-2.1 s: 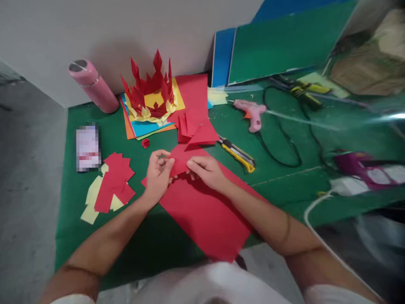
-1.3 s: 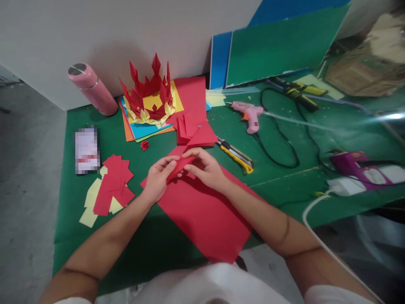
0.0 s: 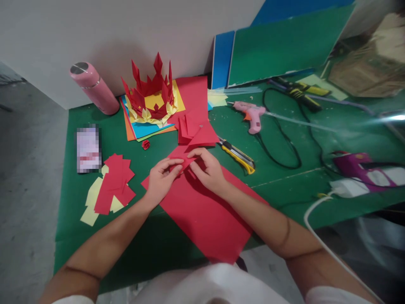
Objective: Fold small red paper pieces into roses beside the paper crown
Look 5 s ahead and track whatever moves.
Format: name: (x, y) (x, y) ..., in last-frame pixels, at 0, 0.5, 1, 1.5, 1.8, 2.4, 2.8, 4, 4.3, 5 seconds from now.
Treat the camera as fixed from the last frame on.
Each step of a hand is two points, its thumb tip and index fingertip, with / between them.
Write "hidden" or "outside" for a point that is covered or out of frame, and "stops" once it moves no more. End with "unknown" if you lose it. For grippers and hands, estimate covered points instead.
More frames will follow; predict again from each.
small folded red paper: (186, 164) (187, 166) (182, 166) (178, 166) (177, 165) (176, 164) (176, 164) (179, 168) (181, 170) (184, 171)
left hand: (185, 165)/(183, 162) (183, 167)/(185, 163) (187, 168)/(184, 160) (185, 167)/(181, 158) (183, 166)/(180, 156) (182, 166)/(179, 157) (181, 165)/(178, 156) (186, 169)/(179, 159) (188, 172)/(182, 162) (184, 166)/(180, 165)
right hand: (192, 161)/(188, 159) (193, 164)/(189, 162) (186, 162)/(184, 163) (185, 166)/(180, 165) (186, 165)/(177, 162) (186, 166)/(179, 165) (187, 167)/(175, 163) (184, 164)/(187, 167) (184, 166)/(189, 170) (184, 163)/(193, 173)

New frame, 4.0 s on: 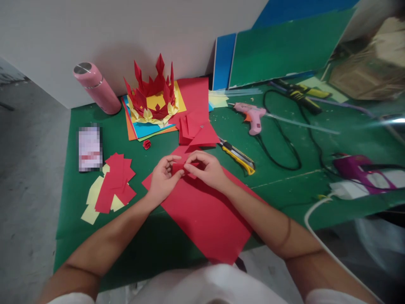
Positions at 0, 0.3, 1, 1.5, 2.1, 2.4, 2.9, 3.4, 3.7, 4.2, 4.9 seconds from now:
small folded red paper: (180, 167) (182, 170) (184, 171) (184, 165) (180, 165) (179, 163) (179, 163) (181, 166) (181, 168) (180, 161) (179, 159)
left hand: (187, 169)/(179, 159) (189, 172)/(183, 162) (184, 166)/(181, 165) (185, 168)/(179, 166) (183, 165)/(176, 161) (182, 163)/(174, 161) (184, 164)/(175, 164) (184, 165)/(179, 168) (182, 164)/(176, 165) (177, 160)/(176, 159) (175, 159)/(174, 157)
right hand: (185, 164)/(188, 167) (185, 165)/(189, 170) (185, 163)/(194, 172) (184, 165)/(193, 172) (182, 169)/(188, 172) (181, 170)/(186, 171) (183, 169)/(185, 170) (185, 167)/(187, 172) (184, 168)/(187, 173) (182, 169)/(186, 159) (184, 168)/(189, 167)

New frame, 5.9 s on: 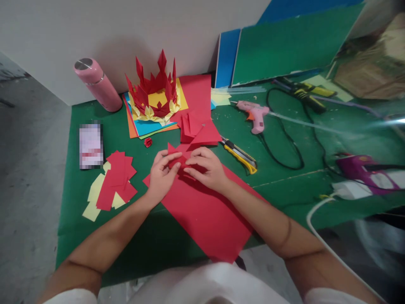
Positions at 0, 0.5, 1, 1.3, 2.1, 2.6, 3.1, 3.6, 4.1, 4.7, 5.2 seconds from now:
small folded red paper: (181, 159) (180, 159) (179, 161) (180, 161) (181, 162) (182, 163) (184, 168) (185, 164) (186, 163) (186, 162) (184, 165)
left hand: (182, 161)/(181, 155) (181, 164)/(182, 155) (180, 165)/(184, 157) (180, 165)/(184, 157) (184, 164)/(185, 158) (184, 165)/(186, 160) (187, 168)/(188, 163) (184, 165)/(184, 158) (186, 166)/(183, 157) (184, 163)/(182, 154) (185, 165)/(185, 158)
right hand: (184, 168)/(185, 166) (184, 167)/(183, 166) (184, 166)/(183, 166) (184, 166)/(183, 165) (184, 164)/(188, 167) (185, 163)/(190, 166) (185, 165)/(190, 168) (181, 172)/(194, 174) (184, 170)/(195, 173) (185, 174)/(197, 171) (185, 168)/(191, 176)

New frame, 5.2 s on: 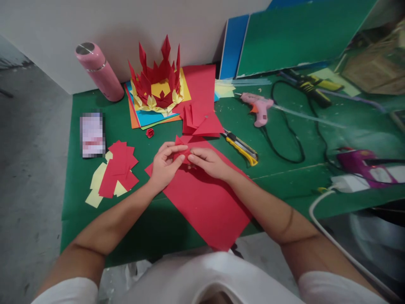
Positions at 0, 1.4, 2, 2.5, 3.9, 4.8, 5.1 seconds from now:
left hand: (187, 155)/(187, 147) (188, 155)/(182, 150) (189, 153)/(185, 151) (172, 145)/(184, 149) (186, 152)/(183, 146) (188, 152)/(180, 144) (189, 153)/(179, 148)
right hand: (187, 157)/(193, 166) (188, 156)/(194, 158) (189, 152)/(194, 157) (191, 154)/(191, 150) (195, 152)/(187, 144) (195, 152)/(187, 148) (196, 151)/(192, 150)

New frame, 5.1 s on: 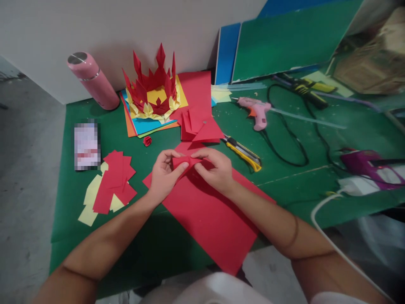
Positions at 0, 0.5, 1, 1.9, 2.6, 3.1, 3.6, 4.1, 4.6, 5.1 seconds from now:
right hand: (196, 160)/(192, 159) (192, 165)/(188, 165) (192, 166)/(184, 165) (192, 161)/(186, 157) (192, 161)/(182, 156) (192, 163)/(181, 158) (189, 160)/(190, 159) (189, 163)/(192, 163) (197, 152)/(192, 159) (191, 160)/(194, 164)

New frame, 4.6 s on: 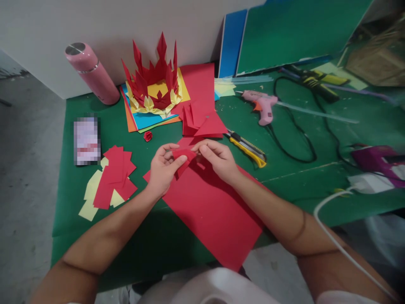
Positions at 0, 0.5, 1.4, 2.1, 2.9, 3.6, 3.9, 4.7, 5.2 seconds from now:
small folded red paper: (184, 159) (185, 158) (185, 154) (188, 151) (187, 155) (182, 150) (184, 153) (188, 151) (188, 151)
left hand: (189, 156)/(177, 148) (189, 158)/(179, 149) (192, 158)/(177, 146) (196, 155)/(183, 145) (187, 162)/(183, 154) (182, 150)/(166, 149) (180, 149)/(180, 150) (184, 151)/(184, 149) (187, 154)/(185, 150)
right hand: (199, 146)/(194, 154) (192, 154)/(196, 159) (191, 157)/(200, 164) (191, 153)/(195, 168) (190, 153)/(188, 140) (191, 152)/(195, 154) (186, 159)/(191, 156) (193, 151)/(196, 157) (191, 154)/(197, 156)

